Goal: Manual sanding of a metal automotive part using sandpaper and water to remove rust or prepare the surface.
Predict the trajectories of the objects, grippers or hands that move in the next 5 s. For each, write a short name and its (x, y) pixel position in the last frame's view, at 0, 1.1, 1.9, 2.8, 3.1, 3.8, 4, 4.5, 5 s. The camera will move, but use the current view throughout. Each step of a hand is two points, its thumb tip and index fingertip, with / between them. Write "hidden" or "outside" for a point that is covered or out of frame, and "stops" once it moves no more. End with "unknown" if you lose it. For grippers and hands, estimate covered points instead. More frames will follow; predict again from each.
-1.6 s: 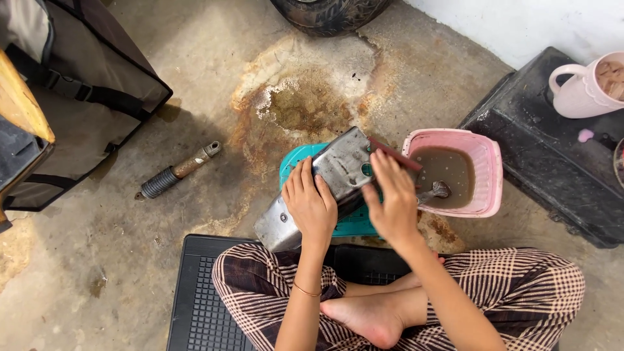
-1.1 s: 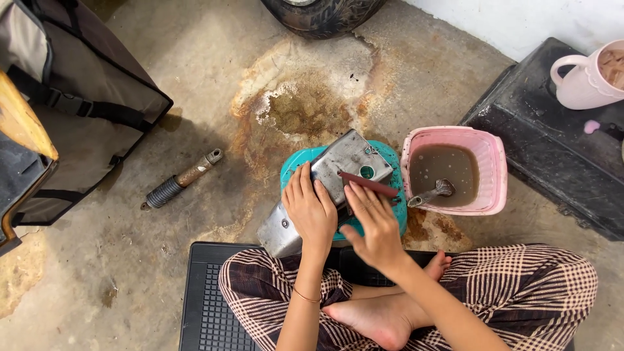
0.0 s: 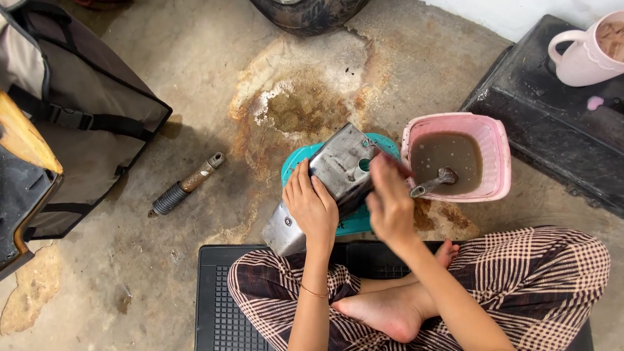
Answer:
silver metal fender: (322, 189) (320, 191) (321, 190) (317, 201) (321, 201) (326, 200) (326, 197) (316, 194) (310, 183)
folded reddish-brown sandpaper: (390, 159) (393, 153) (353, 169) (367, 143) (368, 144) (357, 158) (364, 144) (358, 145) (351, 140)
left hand: (311, 178)/(305, 160) (310, 178)/(305, 160) (312, 177)/(306, 161) (313, 179)/(305, 163) (318, 173)/(307, 159) (335, 197)/(311, 166) (338, 194)/(314, 163) (350, 214)/(308, 159) (340, 206)/(310, 154)
right hand: (370, 198)/(369, 165) (363, 186)/(363, 155) (325, 210)/(323, 178) (337, 169)/(340, 145) (339, 169)/(344, 146) (342, 188)/(333, 168) (343, 177)/(341, 152) (335, 186)/(335, 154) (325, 183)/(331, 148)

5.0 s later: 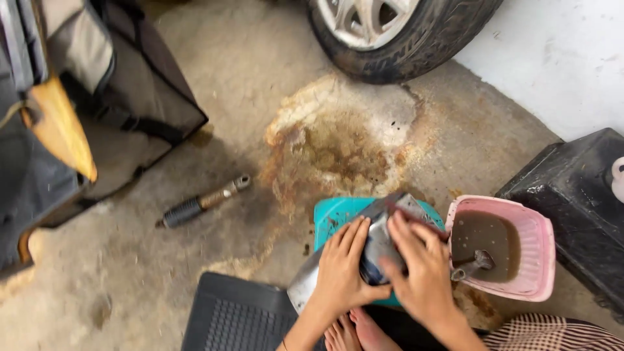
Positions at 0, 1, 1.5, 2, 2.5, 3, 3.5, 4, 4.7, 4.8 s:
folded reddish-brown sandpaper: (417, 220) (421, 231) (444, 203) (425, 205) (413, 213) (426, 192) (400, 231) (436, 207) (441, 221) (414, 245)
left hand: (390, 286)/(368, 221) (376, 236)/(361, 212) (378, 233)/(363, 212) (379, 233)/(364, 211) (372, 231)/(363, 211) (363, 230)/(360, 210) stops
right hand: (381, 260)/(390, 220) (389, 281)/(393, 237) (416, 224)/(418, 199) (400, 225)/(394, 203) (384, 247)/(379, 214) (413, 209)/(399, 192) (371, 279)/(371, 240) (427, 229)/(416, 205) (413, 246)/(411, 215) (392, 277)/(390, 240)

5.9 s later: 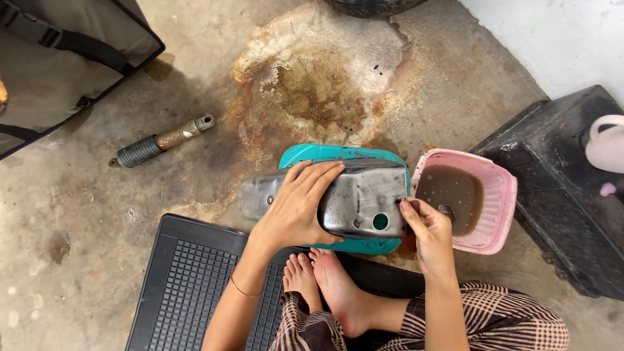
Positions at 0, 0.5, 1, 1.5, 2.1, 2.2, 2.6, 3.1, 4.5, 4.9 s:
silver metal fender: (327, 199) (343, 192) (346, 191) (340, 189) (334, 189) (333, 191) (334, 192) (333, 192) (331, 189) (330, 187)
folded reddish-brown sandpaper: (409, 207) (491, 212) (441, 186) (510, 193) (518, 214) (511, 224) (491, 253) (490, 251) (390, 221) (390, 222)
left hand: (341, 244)/(344, 168) (339, 231)/(382, 166) (389, 246)/(383, 195) (399, 247)/(383, 205) (374, 246)/(358, 201) (377, 253)/(360, 208) (367, 220)/(359, 201) (367, 209)/(361, 199) (359, 193)/(366, 168) (360, 194)/(365, 169)
right hand: (404, 202)/(400, 204) (495, 199)/(499, 190) (442, 197)/(436, 189) (516, 203)/(529, 195) (527, 224)/(539, 227) (519, 241)/(530, 245) (480, 261)/(496, 248) (489, 266)/(513, 224) (375, 266)/(375, 220) (390, 251)/(378, 222)

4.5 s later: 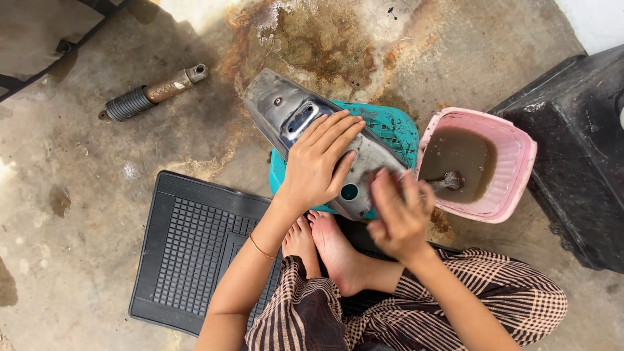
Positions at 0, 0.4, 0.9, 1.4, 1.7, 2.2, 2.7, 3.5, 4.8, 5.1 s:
folded reddish-brown sandpaper: (388, 181) (389, 184) (385, 184) (388, 188) (390, 189) (391, 187) (385, 189) (369, 215) (399, 170) (399, 165)
left hand: (356, 149)/(365, 121) (356, 151)/(363, 122) (356, 150)/(363, 123) (356, 151)/(363, 123) (356, 152)/(363, 124) (357, 152)/(363, 124) (357, 151)/(363, 123) (357, 150)/(365, 123) (367, 159)/(372, 138) (366, 159)/(371, 144)
right hand: (369, 228)/(373, 180) (387, 214)/(376, 182) (386, 217)/(372, 184) (388, 222)/(377, 188) (383, 223)/(379, 185) (385, 220)/(380, 183) (385, 223)/(374, 186) (371, 244)/(356, 216) (381, 188)/(408, 163) (406, 171)/(406, 155)

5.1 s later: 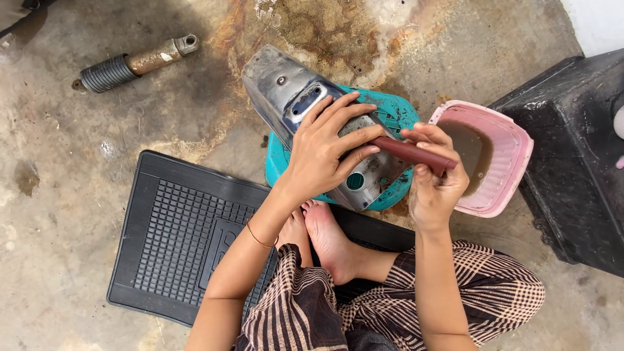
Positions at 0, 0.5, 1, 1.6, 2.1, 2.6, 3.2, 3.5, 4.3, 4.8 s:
folded reddish-brown sandpaper: (413, 154) (435, 188) (380, 217) (367, 223) (372, 221) (373, 217) (373, 221) (373, 220) (379, 196) (374, 217)
right hand: (421, 161)/(421, 144) (439, 182)/(450, 175) (382, 192)/(389, 185) (369, 203)/(372, 198) (375, 192)/(378, 190) (378, 190)/(380, 190) (372, 194)/(372, 194) (375, 199)/(378, 193) (386, 159)/(385, 162) (376, 192)/(378, 188)

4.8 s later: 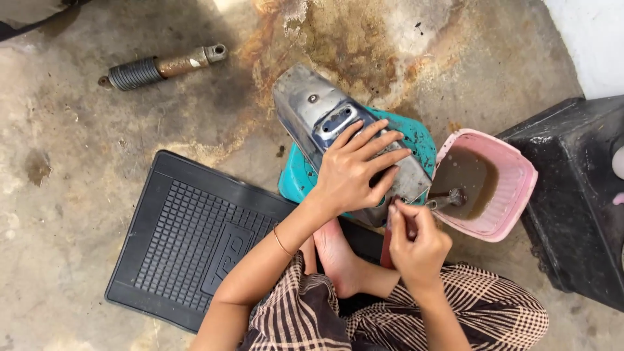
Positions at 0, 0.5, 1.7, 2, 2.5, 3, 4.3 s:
silver metal fender: (352, 145) (352, 144) (361, 145) stops
folded reddish-brown sandpaper: (392, 234) (391, 228) (393, 212) (415, 195) (399, 207) (406, 202) (400, 206)
left hand: (397, 166)/(409, 153) (398, 165)/(408, 152) (396, 163)/(409, 152) (395, 162)/(410, 153) (388, 155)/(411, 151) stops
right hand: (395, 210)/(397, 207) (399, 197)/(399, 202) (380, 235)/(376, 230) (399, 215)/(395, 208) (383, 219)/(382, 215) (398, 218)/(390, 211) (386, 219)/(383, 213)

